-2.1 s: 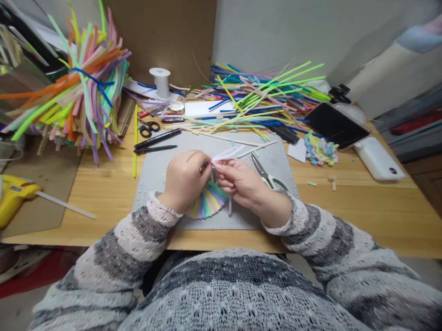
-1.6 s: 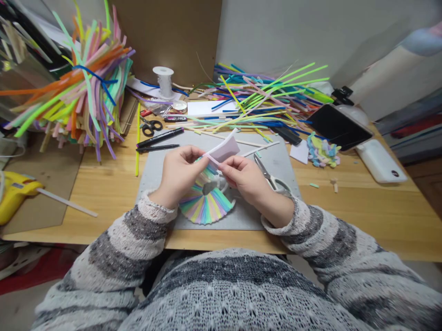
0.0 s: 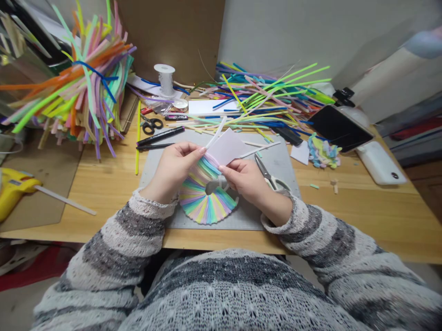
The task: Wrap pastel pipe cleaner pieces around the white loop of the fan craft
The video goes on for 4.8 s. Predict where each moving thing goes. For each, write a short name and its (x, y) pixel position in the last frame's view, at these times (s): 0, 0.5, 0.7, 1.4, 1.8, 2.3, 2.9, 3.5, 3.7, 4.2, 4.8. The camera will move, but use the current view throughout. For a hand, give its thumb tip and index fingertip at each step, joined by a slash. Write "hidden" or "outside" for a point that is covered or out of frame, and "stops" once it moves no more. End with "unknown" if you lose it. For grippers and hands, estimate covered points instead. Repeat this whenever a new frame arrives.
pastel pipe cleaner fan craft: (208, 194) (207, 194) (207, 194) (207, 195) (208, 196) (207, 197) (204, 193) (206, 207) stops
small white card: (227, 148) (227, 148) (227, 147) (227, 147) (227, 147) (224, 146) (217, 141) (235, 189) (232, 179) (216, 178) (216, 176)
left hand: (210, 149)/(206, 155) (211, 152)/(206, 156) (209, 152)/(204, 156) (210, 151)/(208, 156) (210, 155)/(208, 157) (209, 154)/(206, 157) (204, 151)/(200, 154) (216, 181)/(215, 185) (213, 176)/(212, 179) (207, 166)/(204, 170) (208, 167)/(207, 165)
right hand: (217, 166)/(223, 177) (219, 165)/(226, 177) (222, 163)/(231, 178) (221, 163)/(230, 177) (222, 163)/(230, 177) (221, 163)/(229, 175) (219, 164)/(222, 168) (226, 178)/(236, 182) (215, 170)/(226, 174) (209, 156)/(211, 163) (209, 157)/(209, 162)

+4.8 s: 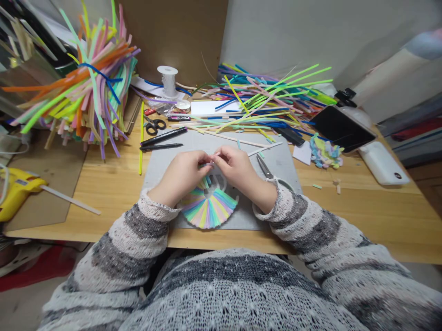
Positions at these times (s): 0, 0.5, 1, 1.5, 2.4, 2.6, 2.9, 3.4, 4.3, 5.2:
pastel pipe cleaner fan craft: (209, 204) (209, 204) (209, 205) (208, 204) (210, 205) (211, 204) (210, 204) (210, 205) (206, 195) (210, 197)
small white card: (219, 176) (219, 176) (219, 172) (219, 168) (220, 168) (220, 169) (219, 167) (221, 166) (233, 146) (227, 148)
left hand: (211, 167)/(210, 165) (211, 166)/(210, 169) (212, 168)/(210, 171) (210, 169)/(212, 171) (215, 168)/(212, 171) (215, 168)/(212, 171) (215, 170)/(214, 166) (212, 165)/(210, 167) (209, 151)/(205, 153) (208, 152)/(206, 152)
right hand: (212, 157)/(213, 162) (213, 154)/(214, 163) (213, 168)/(216, 172) (212, 173)/(216, 171) (214, 172)/(219, 173) (214, 172)/(219, 173) (213, 172)/(218, 172) (215, 170)/(216, 157) (237, 141)/(237, 142) (214, 171)/(221, 178)

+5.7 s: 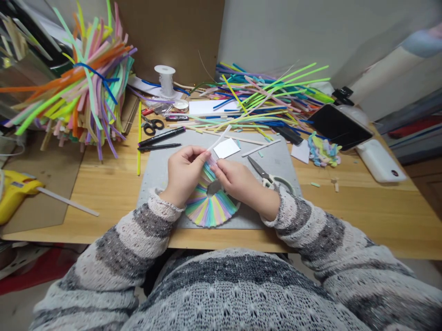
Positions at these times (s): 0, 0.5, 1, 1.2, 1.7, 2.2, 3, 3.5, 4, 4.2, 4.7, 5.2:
left hand: (209, 153)/(208, 154) (206, 150)/(205, 152) (207, 150)/(204, 152) (214, 155)/(211, 157) (220, 159)/(215, 161) (220, 163)/(217, 165) stops
right hand: (211, 169)/(218, 177) (210, 170)/(218, 180) (212, 168)/(219, 178) (214, 166)/(213, 167) (216, 163)/(216, 167) (218, 161)/(219, 159) (217, 164)/(217, 163) (215, 168)/(218, 166) (214, 169)/(214, 166) (215, 169)/(217, 167) (215, 169)/(214, 166) (218, 164)/(219, 162)

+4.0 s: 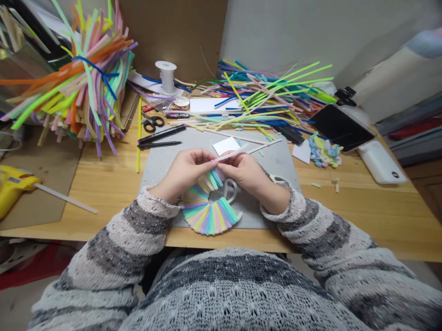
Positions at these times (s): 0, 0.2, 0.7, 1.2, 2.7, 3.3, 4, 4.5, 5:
pastel pipe cleaner fan craft: (210, 203) (209, 203) (209, 204) (209, 202) (208, 203) (208, 207) (207, 212) (208, 206) (206, 203)
left hand: (221, 164)/(216, 163) (221, 164)/(217, 164) (221, 164)/(215, 163) (219, 163)/(214, 162) (222, 161)/(208, 157) (220, 165)/(212, 163) stops
right hand: (214, 167)/(214, 164) (215, 168)/(217, 166) (216, 167)/(214, 164) (218, 163)/(219, 160) (218, 167)/(214, 167) (214, 166)/(215, 167) (212, 166)/(212, 167) (218, 163)/(214, 164) (273, 193)/(276, 188)

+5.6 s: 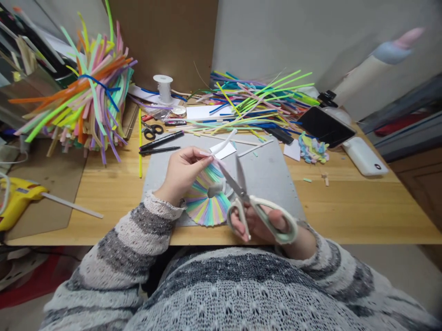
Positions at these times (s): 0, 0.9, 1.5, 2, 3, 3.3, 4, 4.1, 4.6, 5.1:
pastel pipe cleaner fan craft: (207, 197) (201, 200) (204, 199) (209, 199) (209, 211) stops
large scissors with pale handles: (250, 202) (227, 199) (229, 201) (265, 179) stops
left hand: (216, 159)/(210, 158) (212, 159)/(208, 157) (212, 159)/(208, 158) (217, 161)/(211, 159) (220, 169)/(218, 166) (220, 170)/(220, 169) (222, 170)/(217, 170) stops
right hand: (272, 215)/(241, 218) (233, 195)/(225, 218) (226, 203)/(226, 211) (264, 176)/(266, 178) (217, 168)/(217, 169) stops

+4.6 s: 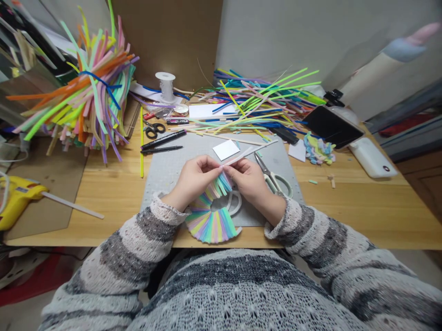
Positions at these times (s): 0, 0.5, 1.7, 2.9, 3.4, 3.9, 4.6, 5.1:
pale yellow pipe cleaner: hidden hidden hidden hidden hidden (252, 117) (309, 169) (285, 190)
left hand: (226, 170)/(220, 170) (225, 171)/(219, 171) (217, 167)/(218, 162) (213, 162)/(211, 165) (211, 162)/(208, 166) (211, 162)/(209, 165) (214, 164)/(212, 161) (215, 163)/(213, 161)
right hand: (222, 167)/(223, 167) (221, 169)/(222, 169) (219, 174)/(215, 170) (342, 108)/(326, 123) (237, 122)/(234, 121) (229, 114)/(228, 115) (226, 160)/(229, 161) (220, 168)/(227, 177)

